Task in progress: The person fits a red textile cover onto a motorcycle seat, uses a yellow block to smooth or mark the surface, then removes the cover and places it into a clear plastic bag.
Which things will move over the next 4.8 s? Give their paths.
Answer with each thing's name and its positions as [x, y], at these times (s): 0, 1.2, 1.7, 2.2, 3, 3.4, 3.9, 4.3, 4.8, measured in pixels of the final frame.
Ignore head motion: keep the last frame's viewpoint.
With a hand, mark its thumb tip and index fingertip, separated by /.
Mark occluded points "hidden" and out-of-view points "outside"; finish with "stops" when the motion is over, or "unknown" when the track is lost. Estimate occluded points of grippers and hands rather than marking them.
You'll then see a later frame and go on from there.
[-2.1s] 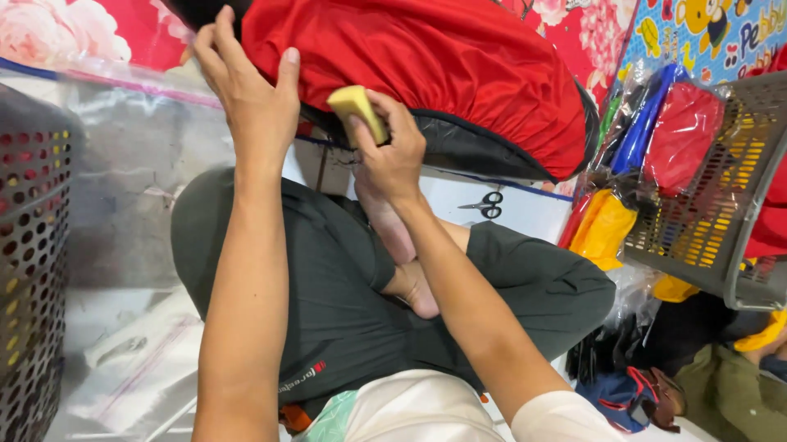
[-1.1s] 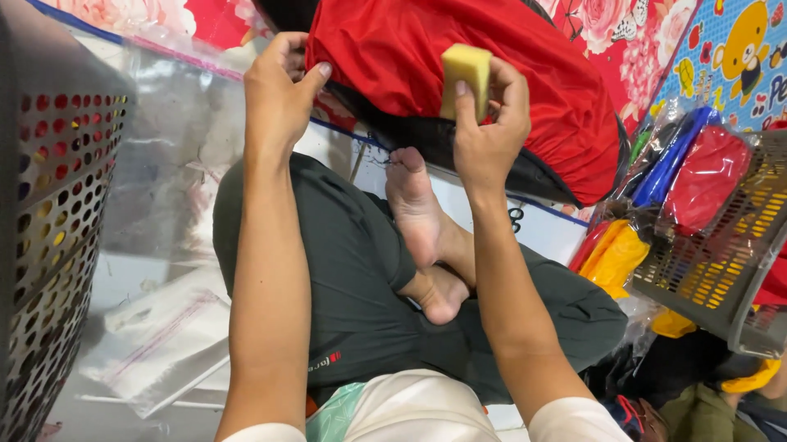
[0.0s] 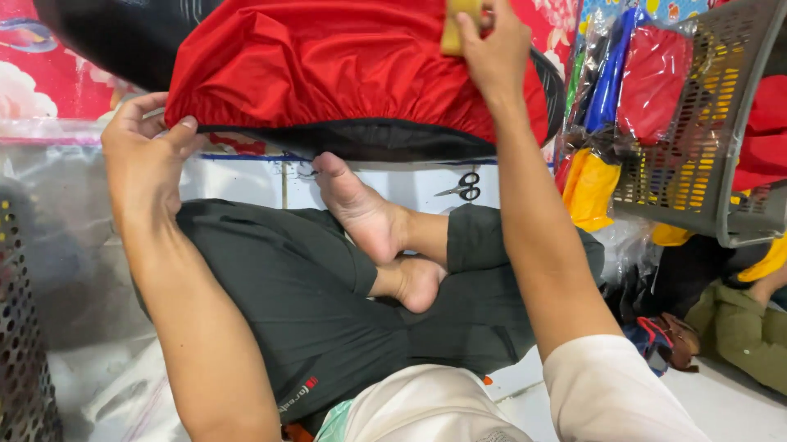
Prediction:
red fabric seat cover: [357, 59] [408, 86] [476, 88] [571, 90] [458, 48] [443, 54] [400, 56] [404, 66] [402, 64]
yellow block: [460, 25] [564, 178] hidden hidden [577, 160] [573, 151] [563, 153] stops
left hand: [187, 125]/[172, 100] [225, 153]/[224, 141] [263, 161]/[255, 148] [260, 132]/[263, 127] [333, 77]/[342, 59] [300, 71]/[303, 58] [197, 72]/[199, 54] [201, 85]/[217, 70] [202, 77]/[202, 68]
right hand: [463, 20]/[480, 9] [557, 150]/[564, 148] unknown

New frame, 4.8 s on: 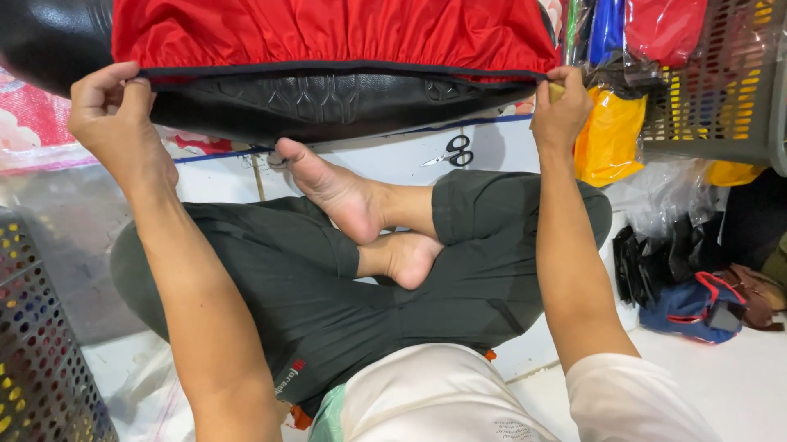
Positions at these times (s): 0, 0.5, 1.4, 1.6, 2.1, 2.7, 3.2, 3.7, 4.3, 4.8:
red fabric seat cover: [338, 31] [328, 30] [327, 30] [337, 29] [331, 25] [297, 11] outside outside [267, 12] [274, 5]
yellow block: [553, 93] [548, 104] [539, 121] [538, 118] [533, 116] [481, 29] [330, 23] [288, 29] outside outside
left hand: [141, 81]/[136, 71] [136, 66]/[132, 72] [141, 87]/[109, 69] [146, 94]/[124, 79] [160, 100]/[140, 79] [319, 100]/[318, 55] [322, 112]/[311, 64] [295, 110]/[280, 53] [306, 108]/[282, 57] [300, 122]/[285, 62]
right hand: [544, 83]/[551, 78] [536, 95]/[539, 89] [545, 87]/[550, 76] [545, 83]/[551, 74] [537, 83]/[542, 77] [484, 22]/outside [334, 20]/[304, 22] [305, 31]/[273, 20] outside outside

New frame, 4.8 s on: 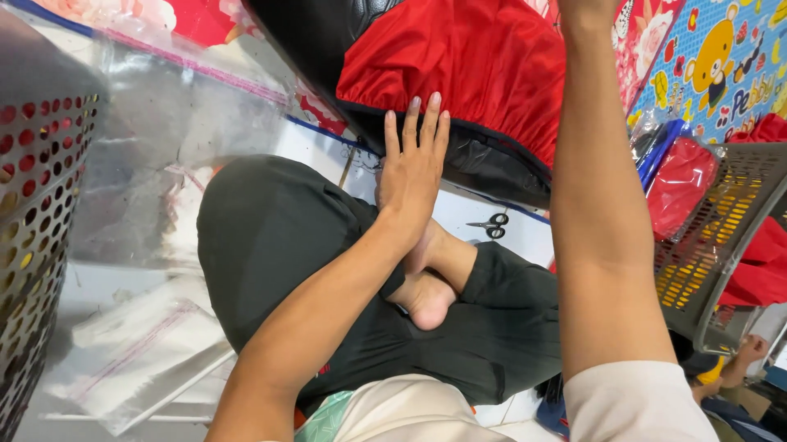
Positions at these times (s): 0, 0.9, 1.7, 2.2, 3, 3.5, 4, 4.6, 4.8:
red fabric seat cover: [467, 68] [481, 82] [479, 79] [479, 83] [484, 91] [478, 91] [522, 90] [512, 82] [497, 64]
yellow block: [474, 46] [461, 33] [585, 44] [589, 173] [608, 104] [621, 100] [593, 241] [542, 231] [538, 230]
left hand: [413, 157]/[445, 112] [431, 150]/[444, 110] [468, 175]/[484, 146] [472, 158]/[505, 144] [481, 184]/[505, 159] [476, 187]/[507, 161] [419, 139]/[475, 102] [334, 38]/outside outside
right hand: [477, 31]/[494, 12] [464, 29]/[468, 16] [594, 21]/[602, 19] [585, 173]/[596, 161] [607, 108]/[615, 94] [621, 99]/[637, 88] [601, 238]/[603, 218] [565, 201]/[549, 207] [545, 197]/[539, 205]

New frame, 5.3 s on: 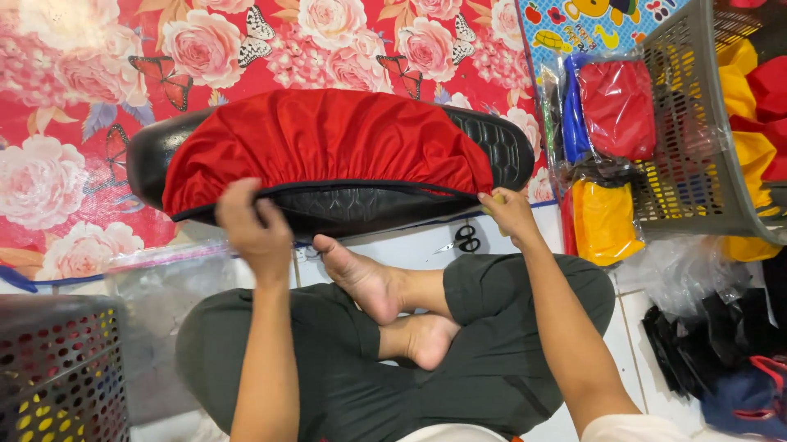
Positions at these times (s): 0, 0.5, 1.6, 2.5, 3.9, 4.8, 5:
red fabric seat cover: [330, 141] [323, 131] [339, 142] [345, 146] [371, 143] [359, 148] [359, 149]
yellow block: [494, 206] [485, 174] [510, 143] hidden [500, 254] stops
left hand: [260, 198]/[259, 177] [419, 187]/[436, 167] [423, 199]/[433, 185] [291, 228]/[298, 210] [208, 195]/[212, 179] [200, 191]/[195, 188] [203, 197]/[185, 197]
right hand: [479, 197]/[487, 201] [498, 148]/[488, 143] [507, 140]/[517, 120] [481, 223]/[496, 206] [508, 185]/[514, 177] [495, 185]/[505, 189] [499, 187]/[505, 187]

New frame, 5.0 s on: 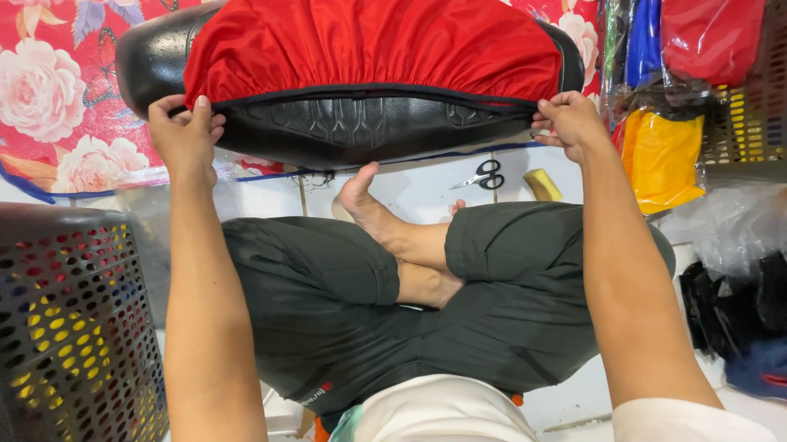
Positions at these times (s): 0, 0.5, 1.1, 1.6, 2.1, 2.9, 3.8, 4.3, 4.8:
red fabric seat cover: [375, 47] [379, 54] [405, 47] [318, 43] [324, 57] [329, 63] [333, 64] [346, 66] [345, 64]
left hand: [200, 99]/[182, 99] [208, 105]/[197, 110] [238, 114]/[219, 111] [241, 106]/[228, 113] [256, 108]/[243, 105] [240, 101]/[239, 105] [240, 103]/[237, 107] [260, 120]/[259, 120] [259, 118]/[258, 123]
right hand: [544, 100]/[553, 102] [554, 99]/[572, 91] [611, 73]/[633, 57] [291, 90]/[283, 75] [250, 104]/[239, 95] [402, 120]/[428, 114] [428, 107]/[430, 99] [435, 103]/[431, 94] [306, 48]/[285, 15]

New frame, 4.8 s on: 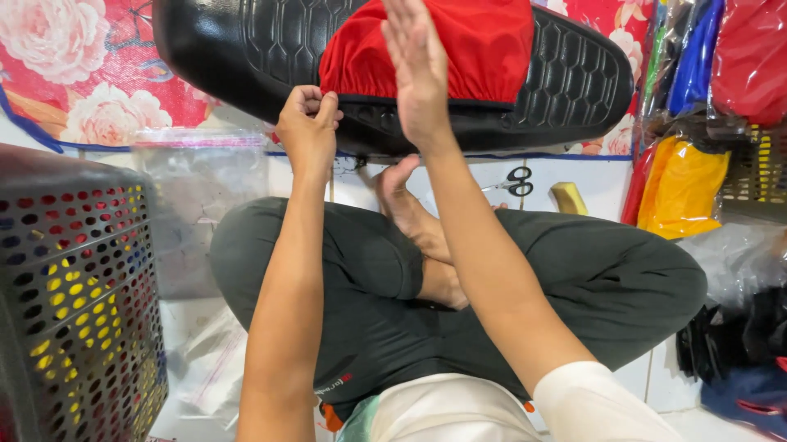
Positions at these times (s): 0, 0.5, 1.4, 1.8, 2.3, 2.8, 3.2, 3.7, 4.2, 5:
red fabric seat cover: [437, 52] [450, 49] [458, 51] [429, 41] [413, 38] [409, 40] [414, 37] [431, 46] [423, 76] [429, 75]
left hand: [332, 96]/[329, 100] [366, 91]/[358, 87] [429, 118]/[449, 78] [424, 110]/[427, 72] [377, 110]/[385, 87] [385, 112]/[376, 97] [405, 96]/[386, 96] [384, 97]/[366, 82] [365, 97]/[362, 71] [356, 91]/[351, 66]
right hand: [422, 33]/outside [422, 31]/outside [501, 104]/[515, 89] [436, 95]/[432, 67] [396, 97]/[391, 73] [409, 119]/[399, 61] [415, 127]/[420, 53] [407, 138]/[402, 73] [459, 27]/outside [464, 13]/[474, 9]

